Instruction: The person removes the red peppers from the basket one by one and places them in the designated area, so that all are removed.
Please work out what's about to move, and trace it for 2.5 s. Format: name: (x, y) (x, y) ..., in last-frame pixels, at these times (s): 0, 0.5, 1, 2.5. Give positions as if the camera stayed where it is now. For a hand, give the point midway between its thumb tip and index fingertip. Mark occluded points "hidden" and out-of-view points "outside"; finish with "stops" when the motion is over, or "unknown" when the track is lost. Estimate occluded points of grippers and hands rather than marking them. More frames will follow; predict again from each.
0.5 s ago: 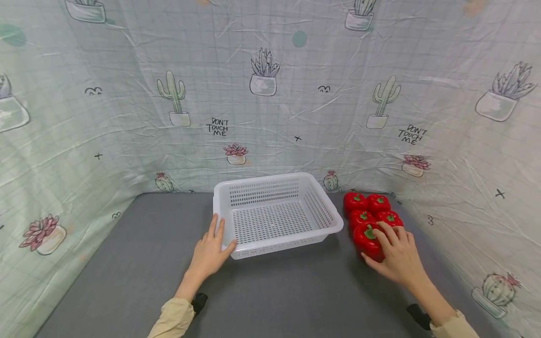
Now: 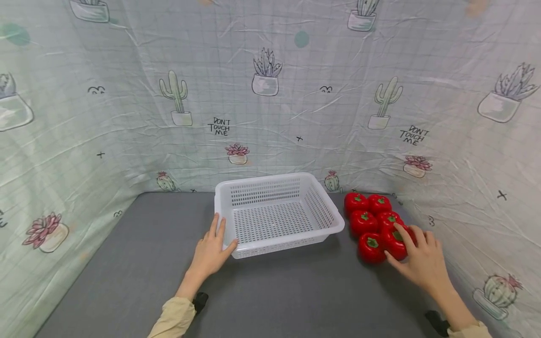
right hand: (391, 240) (404, 241) (401, 248) (399, 251)

